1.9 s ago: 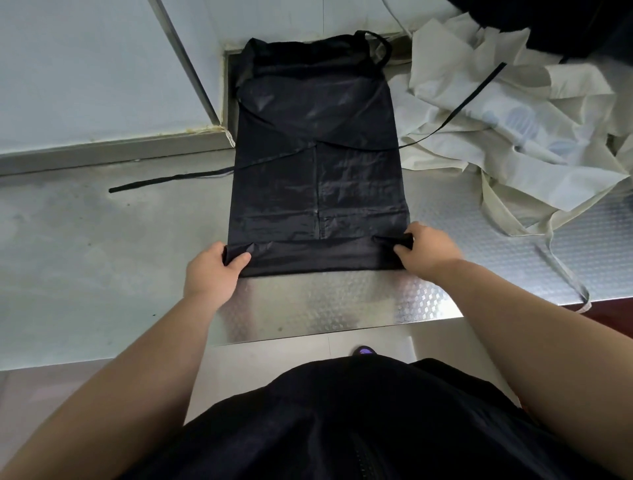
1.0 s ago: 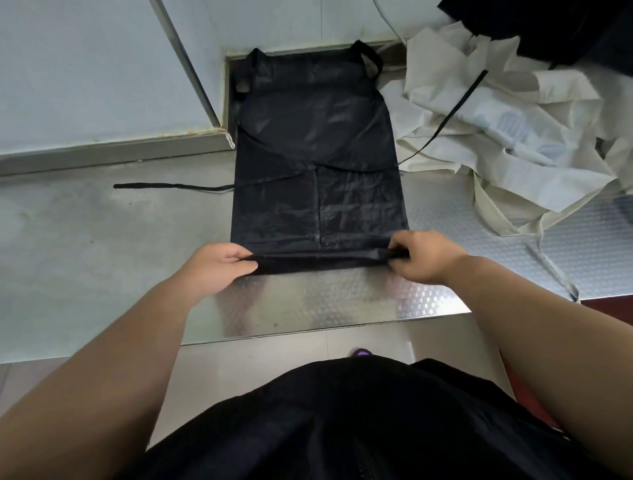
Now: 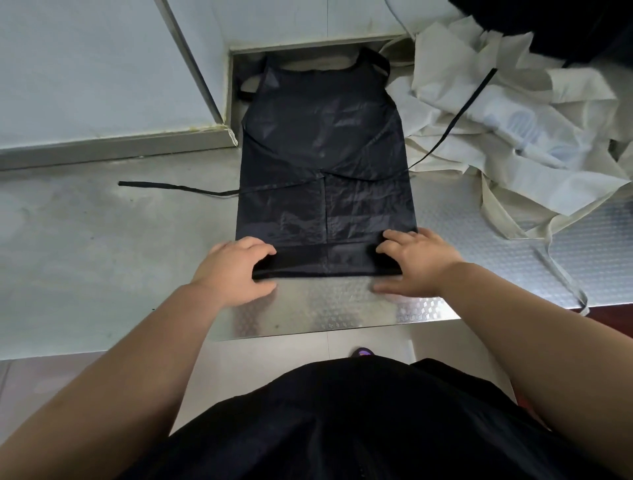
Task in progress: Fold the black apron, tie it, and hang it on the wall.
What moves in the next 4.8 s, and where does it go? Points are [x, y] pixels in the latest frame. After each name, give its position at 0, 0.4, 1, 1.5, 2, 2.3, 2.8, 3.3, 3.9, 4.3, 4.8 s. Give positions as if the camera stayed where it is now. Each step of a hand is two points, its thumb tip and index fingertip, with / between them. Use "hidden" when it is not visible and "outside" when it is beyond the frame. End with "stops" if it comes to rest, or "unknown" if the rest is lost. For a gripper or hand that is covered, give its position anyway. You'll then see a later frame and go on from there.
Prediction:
black apron: [325, 173] [326, 173] [324, 176] [328, 176] [328, 194] stops
left hand: [277, 278]/[276, 246] [256, 263]/[268, 256] [243, 254]/[256, 232] [268, 251]/[265, 249] [255, 250]/[256, 233] [254, 260]/[272, 234] [259, 251]/[266, 220] [255, 255]/[248, 225] [264, 247]/[269, 243] [262, 228]/[253, 228] [244, 241]/[260, 217]
right hand: [372, 275]/[375, 247] [374, 257]/[386, 247] [398, 241]/[382, 219] [368, 252]/[389, 252] [395, 255]/[386, 231] [386, 259]/[373, 226] [387, 250]/[396, 223] [398, 248]/[404, 214] [370, 252]/[389, 246] [383, 233]/[396, 223] [362, 259]/[378, 225]

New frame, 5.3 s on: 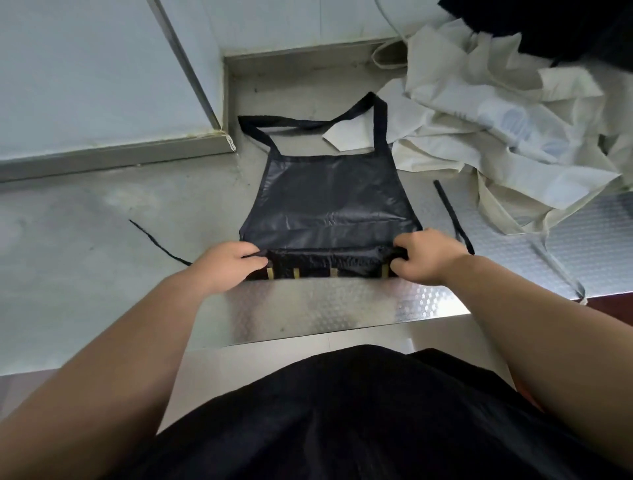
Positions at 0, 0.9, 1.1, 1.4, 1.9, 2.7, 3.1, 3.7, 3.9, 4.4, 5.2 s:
black apron: [329, 223] [329, 231] [330, 244] [330, 246] [336, 241] [348, 244] [348, 250] [340, 248] [347, 247] [359, 246] [372, 236]
left hand: [266, 257]/[262, 264] [271, 259]/[270, 265] [269, 258]/[262, 258] [272, 268]/[281, 259] [282, 266]/[287, 260] [318, 282]/[311, 234] [309, 242]/[298, 252] [295, 253]/[278, 226] [271, 243]/[223, 243] [314, 247]/[315, 230] [316, 257]/[315, 254]
right hand: [394, 258]/[405, 258] [381, 248]/[399, 255] [384, 242]/[396, 245] [387, 253]/[377, 246] [378, 258]/[400, 262] [367, 279]/[382, 236] [386, 246]/[404, 251] [370, 252]/[378, 226] [365, 251]/[367, 224] [362, 252]/[358, 225] [406, 218]/[440, 228]

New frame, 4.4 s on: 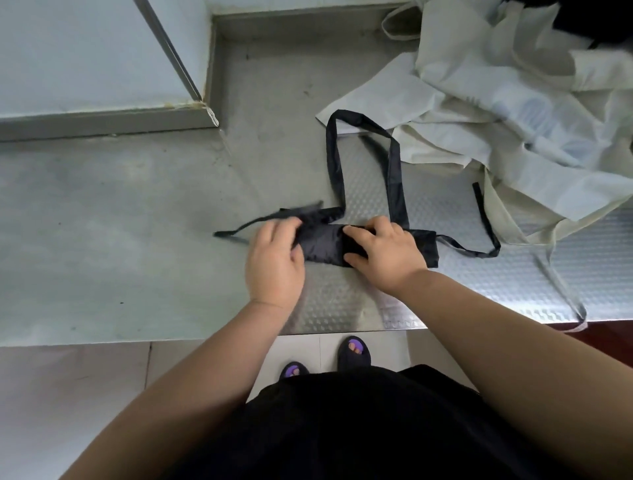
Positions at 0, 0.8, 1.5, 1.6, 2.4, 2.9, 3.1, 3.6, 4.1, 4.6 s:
black apron: [341, 243] [357, 233] [335, 236] [338, 237] [336, 248] [333, 249] [332, 252] [334, 252] [327, 251] [336, 250]
left hand: [290, 242]/[294, 223] [296, 251]/[294, 248] [293, 262]/[303, 234] [305, 260]/[310, 234] [329, 241]/[327, 235] [328, 226]/[336, 222] [334, 229]/[339, 233] [327, 237]/[340, 235] [327, 237]/[335, 232] [324, 237]/[333, 224]
right hand: [345, 250]/[344, 220] [396, 217]/[434, 231] [378, 242]/[361, 233] [375, 242]/[358, 228] [340, 235]/[329, 227] [334, 228]/[331, 245] [327, 237]/[322, 252] [344, 230]/[335, 244] [322, 242]/[346, 260] [329, 235]/[324, 241]

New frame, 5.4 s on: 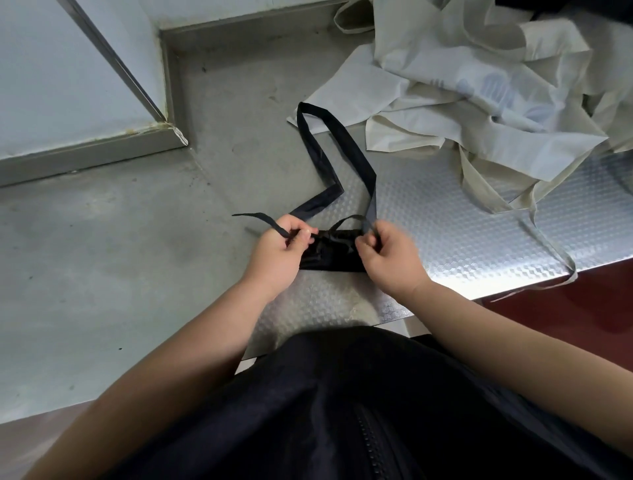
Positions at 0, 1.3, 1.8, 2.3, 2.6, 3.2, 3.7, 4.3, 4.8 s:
black apron: [332, 249] [329, 260] [328, 264] [328, 266] [326, 262] [325, 226] [303, 210] [311, 226] [291, 225]
left hand: [305, 230]/[315, 234] [279, 239]/[289, 240] [283, 242]/[287, 245] [285, 258]/[291, 261] [293, 275]/[291, 254] [283, 205]/[287, 211] [289, 200]/[270, 195] [302, 230]/[290, 218] [282, 231]/[280, 224]
right hand: [359, 237]/[374, 246] [363, 256]/[397, 267] [369, 259]/[393, 265] [378, 287]/[362, 273] [355, 296]/[364, 277] [352, 247]/[370, 246] [334, 202]/[334, 205] [318, 219]/[334, 231] [298, 228]/[325, 232]

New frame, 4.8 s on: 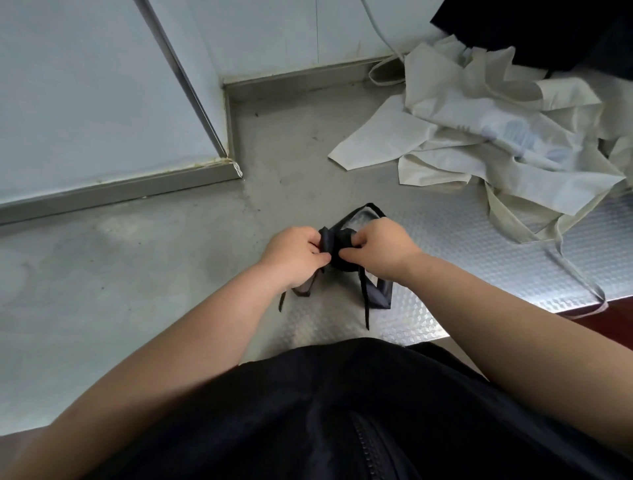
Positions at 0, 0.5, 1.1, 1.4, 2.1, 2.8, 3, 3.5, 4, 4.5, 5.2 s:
black apron: [338, 247] [324, 247] [323, 244] [323, 242] [328, 239] [329, 249] [328, 253] [321, 253] [324, 247] [323, 243] [330, 256]
left hand: [329, 253]/[326, 246] [320, 249]/[304, 238] [301, 251]/[317, 237] [317, 237]/[317, 233] [326, 226]/[325, 213] [326, 232]/[325, 227] [327, 237]/[327, 231] [318, 229]/[319, 228] [300, 240]/[301, 242] [293, 218]/[297, 222] [320, 237]/[332, 238]
right hand: [344, 250]/[372, 254] [341, 255]/[336, 246] [323, 233]/[324, 239] [323, 230]/[325, 242] [330, 226]/[323, 234] [332, 231]/[318, 221] [326, 237]/[322, 243] [326, 235]/[324, 229] [344, 215]/[343, 228] [343, 209]/[342, 224] [323, 225]/[332, 235]

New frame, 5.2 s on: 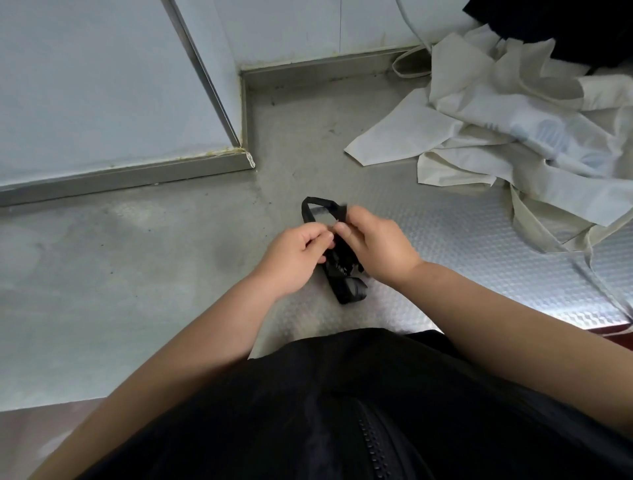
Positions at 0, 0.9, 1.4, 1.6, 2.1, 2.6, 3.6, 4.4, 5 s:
black apron: [340, 255] [341, 263] [340, 264] [333, 260] [333, 256] [268, 251] [262, 164] outside hidden
left hand: [331, 235]/[343, 237] [327, 245]/[335, 242] [316, 249]/[317, 253] [297, 253]/[300, 260] [345, 264]/[320, 227] [288, 259]/[242, 223] [133, 37]/outside unknown
right hand: [334, 223]/[343, 234] [341, 244]/[337, 253] [344, 244]/[339, 244] [354, 240]/[350, 240] [336, 242]/[335, 229] [348, 228]/[348, 230] [210, 121]/[226, 64] unknown

